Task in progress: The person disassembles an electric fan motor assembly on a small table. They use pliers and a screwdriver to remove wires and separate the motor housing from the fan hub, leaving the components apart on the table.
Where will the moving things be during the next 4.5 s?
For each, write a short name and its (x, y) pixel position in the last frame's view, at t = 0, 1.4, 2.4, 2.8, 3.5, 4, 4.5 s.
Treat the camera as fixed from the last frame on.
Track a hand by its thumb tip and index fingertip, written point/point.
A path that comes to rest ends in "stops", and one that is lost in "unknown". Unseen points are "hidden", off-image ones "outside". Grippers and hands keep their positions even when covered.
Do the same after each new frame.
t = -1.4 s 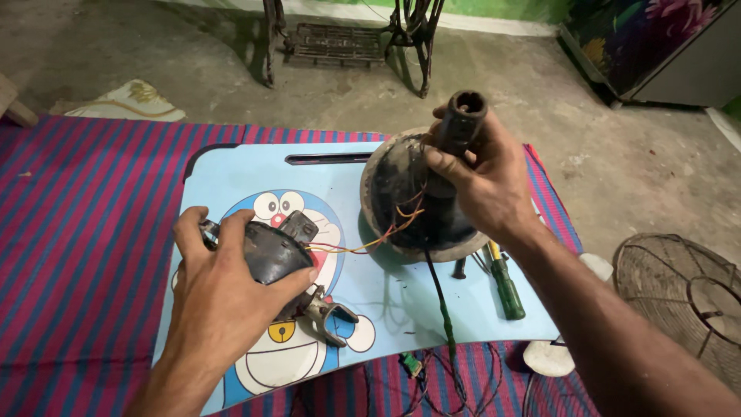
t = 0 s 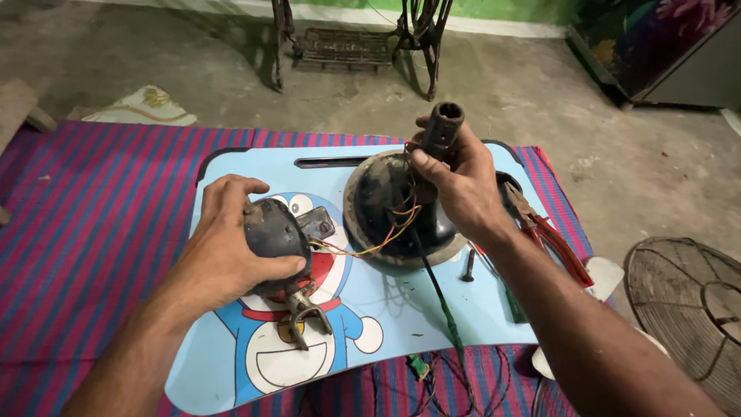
left hand: (304, 266)/(265, 185) (299, 268)/(263, 192) (301, 251)/(250, 194) (302, 249)/(246, 195) (301, 243)/(242, 196) (304, 243)/(243, 197) (307, 247)/(245, 197)
right hand: (413, 155)/(420, 123) (371, 292)/(374, 257) (303, 328)/(324, 275) (320, 323)/(341, 279) (324, 319)/(345, 276) (329, 316)/(345, 276) (332, 319)/(347, 277)

